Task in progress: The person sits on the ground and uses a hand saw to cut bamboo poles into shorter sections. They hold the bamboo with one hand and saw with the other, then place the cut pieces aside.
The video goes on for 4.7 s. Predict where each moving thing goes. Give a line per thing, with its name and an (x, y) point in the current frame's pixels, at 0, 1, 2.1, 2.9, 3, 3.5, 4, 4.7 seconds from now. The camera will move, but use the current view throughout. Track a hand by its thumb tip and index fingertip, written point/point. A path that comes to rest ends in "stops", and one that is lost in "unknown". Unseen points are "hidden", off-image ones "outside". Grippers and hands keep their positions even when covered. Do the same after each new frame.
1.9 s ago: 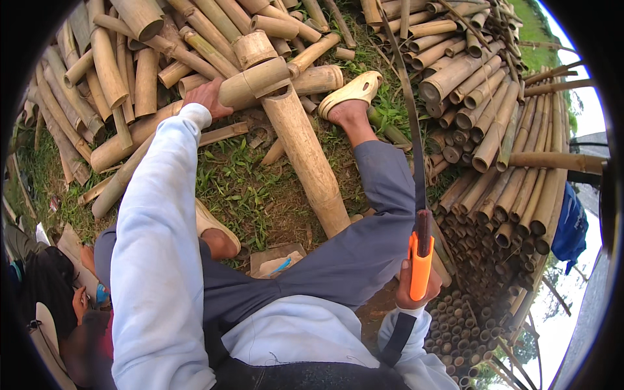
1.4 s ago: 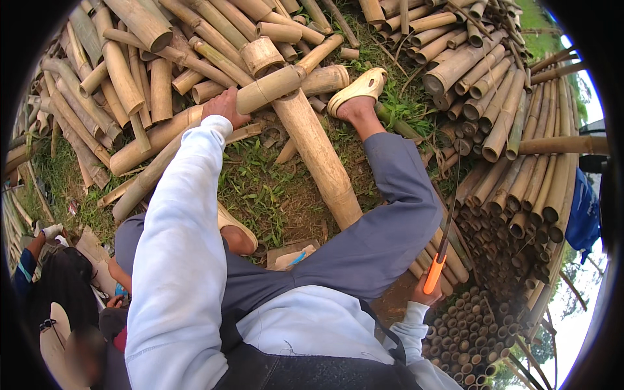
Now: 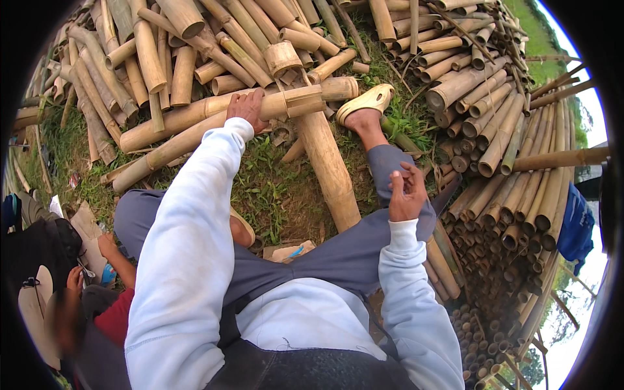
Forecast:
hand saw with orange handle: (444, 198) (444, 198) (444, 198) (444, 198) (444, 198) (444, 198) (444, 198) (473, 239)
grey-green bamboo pole: (213, 127) (217, 148) (216, 136) (219, 132) (219, 145) (218, 146) (210, 133) (217, 139)
small flat bamboo chip: (303, 100) (311, 147) (297, 171) stops
short notched bamboo end piece: (304, 98) (315, 139) (308, 114) (309, 105) (308, 122) (308, 126) (306, 105) (311, 110)
left hand: (267, 123)/(261, 95) (270, 151)/(272, 127) (269, 128)/(268, 107) (262, 136)/(255, 111) (262, 146)/(258, 121) (260, 146)/(262, 120) (260, 129)/(255, 106) (259, 139)/(257, 114)
right hand: (398, 174)/(401, 169) (311, 135)/(309, 150) (321, 167)/(333, 160) (366, 156)/(372, 147) (369, 159)/(375, 150) (453, 221)/(459, 214) (367, 256)/(372, 253) (433, 291)/(435, 288)

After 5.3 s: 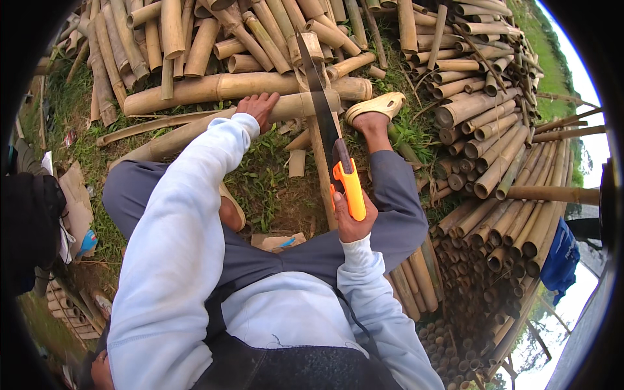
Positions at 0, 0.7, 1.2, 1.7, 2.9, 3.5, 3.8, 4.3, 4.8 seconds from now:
hand saw with orange handle: (330, 132) (325, 157) (324, 170) (321, 154) (316, 145) (317, 145) (316, 147) (324, 137) (328, 152)
grey-green bamboo pole: (220, 123) (221, 118) (221, 119) (223, 129) (216, 106) (218, 105) (214, 99) (222, 104) (222, 101)
short notched bamboo end piece: (323, 101) (323, 99) (323, 100) (328, 117) (322, 90) (321, 88) (320, 77) (335, 86) (331, 70)
left hand: (268, 124)/(274, 97) (270, 120)/(271, 99) (270, 122)/(272, 100) (273, 135)/(277, 108) (269, 111)/(271, 84) (276, 107)/(274, 90) (275, 99)/(271, 79) (284, 109)/(281, 88) (281, 98)/(275, 76)
right hand: (336, 192)/(341, 184) (333, 220)/(336, 207) (324, 229)/(327, 222) (319, 209)/(324, 205) (317, 211)/(321, 206) (317, 214)/(321, 208) (315, 215)/(319, 210) (316, 209)/(323, 214) (327, 225)/(331, 220)

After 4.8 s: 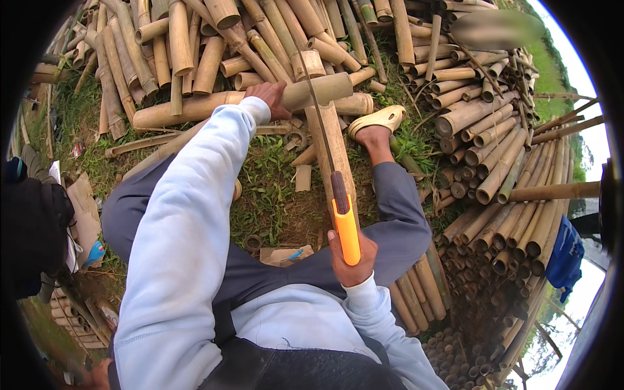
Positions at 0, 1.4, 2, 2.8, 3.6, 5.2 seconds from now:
hand saw with orange handle: (332, 166) (337, 154) (341, 122) (391, 159) (314, 86) (276, 140)
grey-green bamboo pole: (229, 119) (247, 125) (226, 141) (233, 135) (215, 145) (486, 138)
short notched bamboo end piece: (332, 87) (347, 106) (350, 75) hidden hidden hidden
left hand: (285, 115)/(279, 93) (294, 129)/(289, 106) (299, 143)/(298, 119) (275, 93)/(261, 67) (206, 157)/(201, 123) (348, 122)/(369, 71)
right hand: (334, 236)/(338, 231) (337, 217)/(342, 211) (339, 179)/(343, 175) (377, 208)/(384, 204) (341, 143)/(344, 139) (287, 137)/(334, 111)

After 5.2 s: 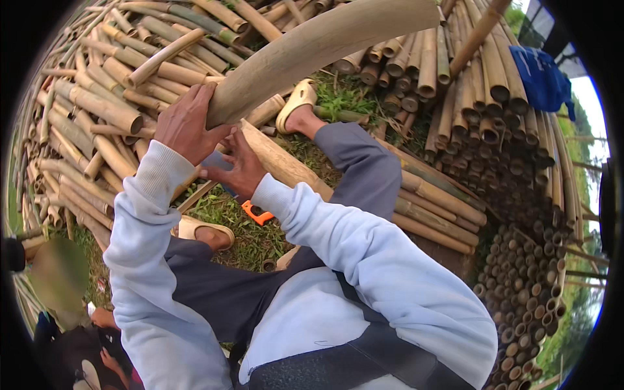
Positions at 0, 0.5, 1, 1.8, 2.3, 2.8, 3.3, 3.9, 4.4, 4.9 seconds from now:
grey-green bamboo pole: (307, 49) (470, 183) (447, 185) (432, 159) stops
tan bamboo pole: hidden (434, 61) (434, 61) (434, 61) (434, 61) (434, 61) (430, 53) (423, 66) (397, 78) (251, 38)
left hand: (231, 129)/(217, 87) (275, 137)/(282, 86) (174, 178)/(166, 145) (198, 193)/(189, 165) (158, 224)/(154, 220) (134, 227)/(140, 236) (120, 253)/(124, 256) (129, 234)/(133, 238) (156, 213)/(150, 208) (278, 22)/(252, 29)
right hand: (211, 169)/(235, 126) (489, 185)/(478, 190) (459, 179)/(451, 195) (409, 164)/(412, 163) (372, 139)/(382, 135) (382, 122)/(384, 125) (423, 84)/(435, 103) (422, 112)/(399, 110) (357, 164)/(354, 149) (269, 216)/(271, 174)

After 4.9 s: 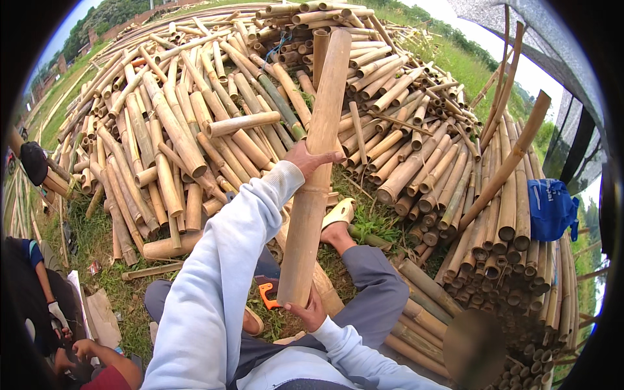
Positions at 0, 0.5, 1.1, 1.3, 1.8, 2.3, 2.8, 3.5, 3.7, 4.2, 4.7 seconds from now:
hand saw with orange handle: (265, 273) (265, 273) (262, 256) (261, 257) (253, 264) (310, 233) (305, 188) (292, 196) (295, 194) (302, 199) (276, 205)
tan bamboo pole: (318, 161) (230, 166) (195, 227) (187, 229) (172, 228) (169, 233) (208, 255) (210, 249) stops
long thin bamboo strip: (161, 270) (161, 270) (161, 270) (161, 270) (161, 270) (161, 270) (161, 270) (185, 244) (194, 245) (197, 240) (182, 261)
left hand: (341, 156)/(319, 149) (231, 189)/(220, 162) (182, 255)/(184, 228) (177, 260)/(176, 233) (169, 269)/(161, 243) (168, 270)/(158, 245) (191, 288)/(188, 263) (198, 257)/(196, 254) (209, 263)/(208, 257) (201, 264)/(201, 258) (227, 276)/(229, 265)
right hand: (284, 305)/(296, 273) (278, 274)/(286, 261) (284, 309)/(281, 303) (283, 308)/(282, 306) (280, 319)/(274, 306) (336, 296)/(335, 286) (316, 228)/(321, 225) (306, 230)/(312, 225) (308, 230)/(316, 224) (312, 230)/(317, 228) (272, 256)/(268, 233)

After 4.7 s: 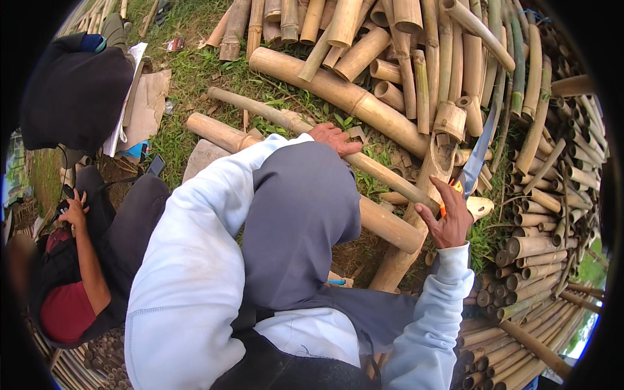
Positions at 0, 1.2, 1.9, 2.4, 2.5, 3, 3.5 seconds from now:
hand saw with orange handle: (474, 168) (479, 171) (473, 166) (475, 170) (478, 167) (473, 217) (433, 223)
tan bamboo pole: (302, 175) (302, 175) (306, 177) (333, 139) (332, 138) (343, 131) (340, 128)
long thin bamboo strip: (327, 138) (351, 202) (367, 197) (388, 146) (386, 147) (373, 146) (370, 150)
left hand: (342, 157)/(354, 148) (312, 155)/(327, 141) (315, 167)/(327, 150) (322, 145)/(352, 125) (321, 145)/(350, 124) (329, 142)/(355, 119) (337, 144)/(355, 118)
right hand: (416, 205)/(436, 177) (447, 218)/(451, 208) (440, 214)/(448, 202) (441, 210)/(451, 204) (451, 206)/(460, 205) (441, 275)/(444, 274) (396, 278)/(402, 272)

